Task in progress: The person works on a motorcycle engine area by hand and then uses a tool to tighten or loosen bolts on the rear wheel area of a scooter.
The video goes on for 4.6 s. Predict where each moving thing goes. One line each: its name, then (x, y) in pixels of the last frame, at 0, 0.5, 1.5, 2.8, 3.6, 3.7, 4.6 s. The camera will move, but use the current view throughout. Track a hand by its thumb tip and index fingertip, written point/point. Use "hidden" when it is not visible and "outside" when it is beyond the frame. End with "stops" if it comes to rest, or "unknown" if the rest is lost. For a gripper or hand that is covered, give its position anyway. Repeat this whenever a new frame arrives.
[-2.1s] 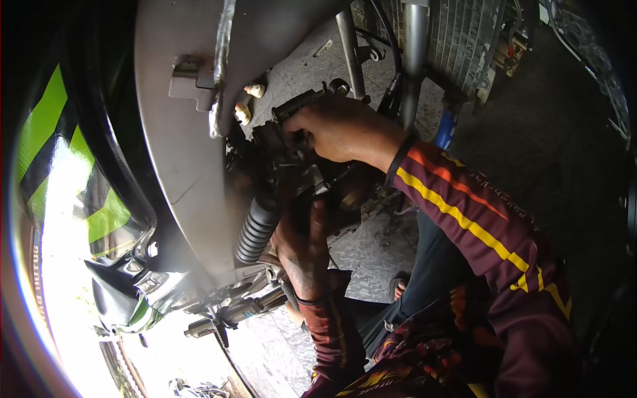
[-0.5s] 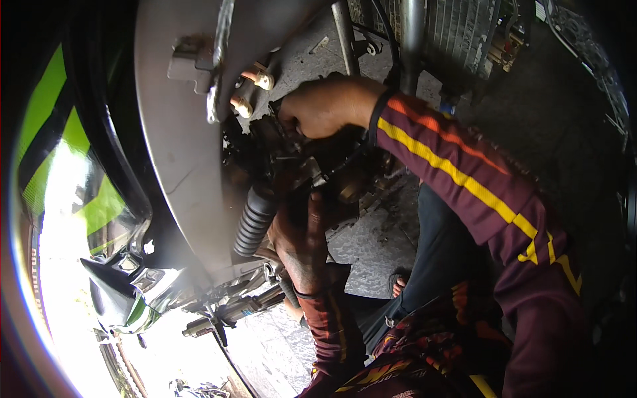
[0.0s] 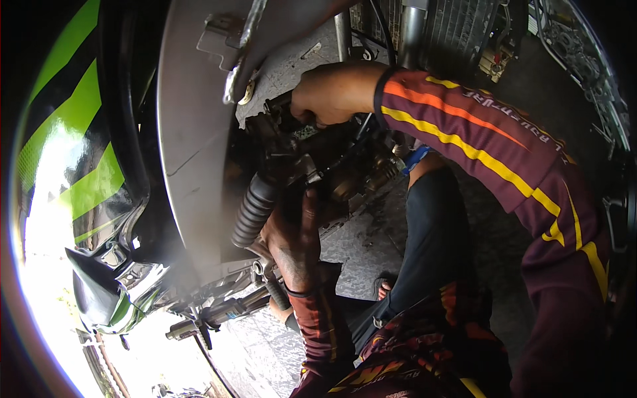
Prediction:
flat silver metal tool: (307, 130) (304, 114) hidden hidden hidden hidden hidden
left hand: (315, 190)/(292, 172) (315, 186)/(292, 167) (314, 192)/(285, 175) (331, 112)/(327, 103) (324, 106)/(311, 90) stops
right hand: (326, 127)/(312, 122) (332, 100)/(318, 91) (433, 202)/(429, 200) (370, 125)/(364, 106) (365, 118)/(361, 110) (367, 119)/(362, 108) (377, 121)/(360, 103)

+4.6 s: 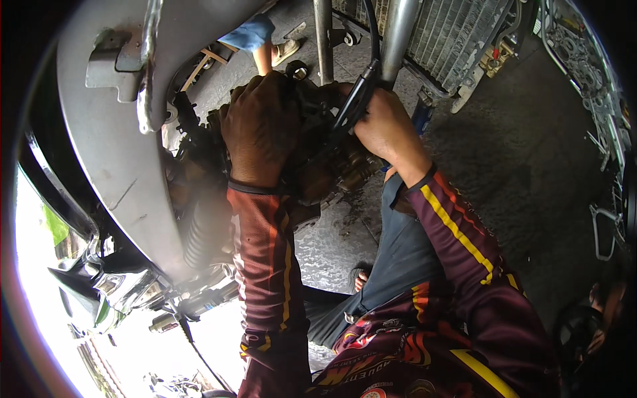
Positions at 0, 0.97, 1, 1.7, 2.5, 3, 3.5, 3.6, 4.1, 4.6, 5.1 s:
right hand: (358, 113)/(340, 92) (355, 113)/(354, 107) (355, 112)/(354, 107) (357, 113)/(356, 110) stops

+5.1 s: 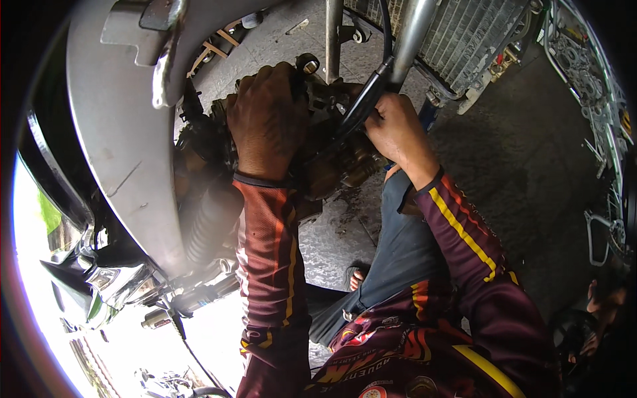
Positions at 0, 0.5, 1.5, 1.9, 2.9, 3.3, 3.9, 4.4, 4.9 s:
left hand: (301, 85)/(290, 78) (301, 83)/(289, 80) (290, 92)/(284, 78) (291, 90)/(284, 74) (291, 89)/(282, 79) (294, 87)/(284, 81) (295, 85)/(283, 82) (299, 83)/(283, 80) (293, 85)/(281, 72)
right hand: (358, 107)/(361, 108) (361, 109)/(362, 109) (359, 108)/(348, 98) (361, 106)/(349, 93) (345, 105)/(347, 99) (348, 97)/(347, 93) (335, 82)/(331, 69) (336, 85)/(330, 69) (332, 88)/(326, 71)

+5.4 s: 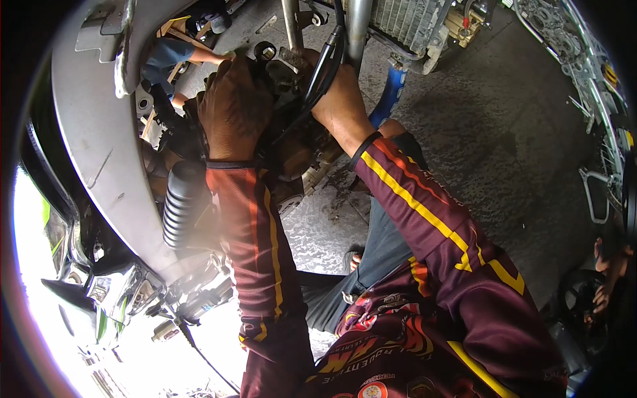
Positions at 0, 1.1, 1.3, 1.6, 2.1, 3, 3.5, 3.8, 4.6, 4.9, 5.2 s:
left hand: (260, 73)/(247, 68) (264, 73)/(254, 68) (266, 73)/(255, 68) (261, 75)/(251, 69) (262, 72)/(251, 64) (261, 74)/(253, 63) (254, 79)/(247, 67) (248, 78)/(243, 69) (243, 81)/(239, 72) (247, 79)/(237, 68) (259, 77)/(246, 69)
right hand: (309, 75)/(298, 59) (306, 72)/(307, 70) (310, 72)/(301, 56) (303, 72)/(297, 58) (296, 69)/(297, 61) (296, 75)/(295, 69) (294, 84)/(288, 75) (291, 85)/(287, 74) (292, 83)/(290, 77) (292, 80)/(291, 77) (295, 75)/(298, 72)

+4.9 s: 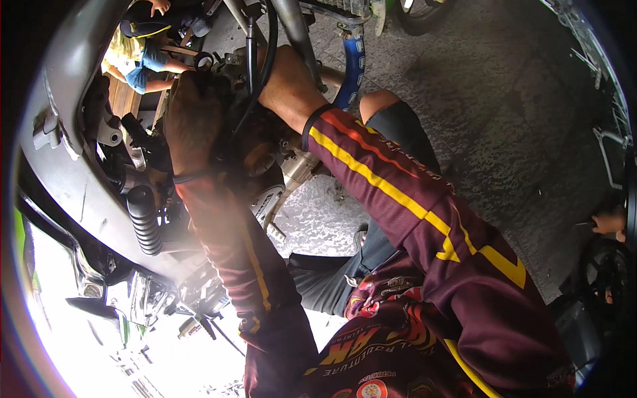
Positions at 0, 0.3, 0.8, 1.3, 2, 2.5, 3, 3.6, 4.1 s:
left hand: (212, 86)/(202, 77) (224, 81)/(212, 76) (213, 90)/(203, 81) (219, 94)/(207, 83) (219, 91)/(208, 81) (221, 90)/(209, 84) (221, 89)/(211, 78) (225, 85)/(218, 78) (225, 83)/(215, 77)
right hand: (254, 75)/(254, 73) (256, 70)/(260, 66) (281, 70)/(277, 55) (306, 66)/(298, 40) (343, 112)/(339, 104) (293, 85)/(283, 66) (289, 87)/(286, 75) stops

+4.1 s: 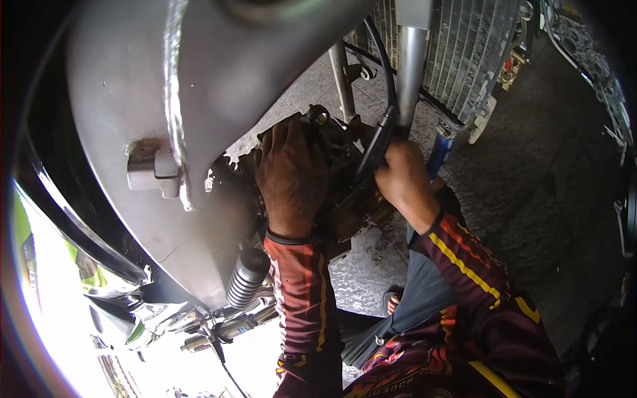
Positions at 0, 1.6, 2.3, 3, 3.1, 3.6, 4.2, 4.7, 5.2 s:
left hand: (315, 141)/(304, 131) (320, 139)/(309, 127) (308, 150)/(303, 135) (304, 132)/(288, 128) stops
right hand: (372, 154)/(372, 147) (375, 157)/(373, 148) (395, 178)/(389, 162) (338, 107)/(344, 101) (331, 110)/(338, 107) (327, 107)/(332, 100) (329, 114)/(324, 109) (320, 121)/(319, 116) (322, 118)/(320, 109)

